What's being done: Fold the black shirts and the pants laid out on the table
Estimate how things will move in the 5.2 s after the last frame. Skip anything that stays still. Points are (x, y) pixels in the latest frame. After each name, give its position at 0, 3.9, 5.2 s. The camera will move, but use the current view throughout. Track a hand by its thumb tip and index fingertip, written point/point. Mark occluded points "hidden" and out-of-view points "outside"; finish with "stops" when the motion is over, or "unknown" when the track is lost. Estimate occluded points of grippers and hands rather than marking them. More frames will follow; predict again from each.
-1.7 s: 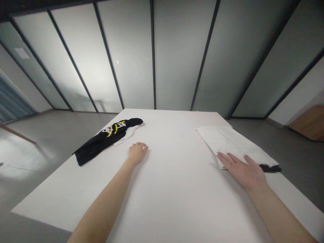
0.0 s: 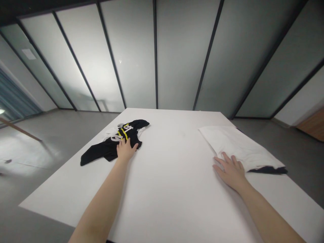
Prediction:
black T-shirt with yellow and white print: (117, 140) (159, 154) (168, 138)
left hand: (135, 143)/(129, 138) (123, 134)/(132, 134) (138, 143)/(141, 140)
right hand: (215, 164)/(215, 159) (224, 131)/(224, 131) (188, 147)/(186, 148)

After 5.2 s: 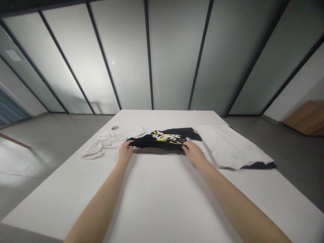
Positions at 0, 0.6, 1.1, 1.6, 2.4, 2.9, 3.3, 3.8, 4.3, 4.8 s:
black T-shirt with yellow and white print: (162, 140) (171, 155) (168, 152) (174, 181) (169, 167) (172, 157) (172, 166) (175, 167) (169, 154) (170, 169)
left hand: (132, 146)/(135, 142) (133, 139)/(137, 144) (136, 144)/(136, 146) (130, 137)/(132, 139) (136, 133)/(137, 135) unknown
right hand: (183, 147)/(180, 148) (189, 154)/(187, 142) (195, 143)/(194, 144) (207, 139)/(203, 143) (188, 144)/(186, 145) (220, 121)/(214, 124) (199, 141)/(202, 143) (209, 131)/(204, 132) (225, 123)/(219, 124) (203, 136)/(204, 141)

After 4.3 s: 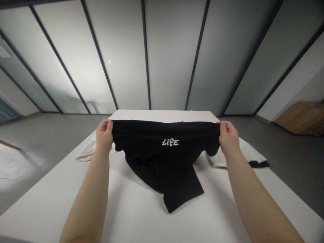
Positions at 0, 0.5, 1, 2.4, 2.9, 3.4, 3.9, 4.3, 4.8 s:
black T-shirt with yellow and white print: (166, 155) (167, 170) (167, 172) stops
left hand: (114, 121)/(113, 125) (135, 148)/(130, 152) (146, 157)/(143, 158) (147, 156)/(148, 156) (146, 156)/(144, 157) (147, 157)/(144, 161) stops
right hand: (221, 123)/(215, 124) (200, 137)/(201, 141) (185, 150)/(187, 149) (187, 162)/(187, 163) (186, 168)/(187, 168) (186, 166)/(189, 173) (188, 164)/(185, 166) (188, 165)/(185, 167) (187, 165)/(185, 169)

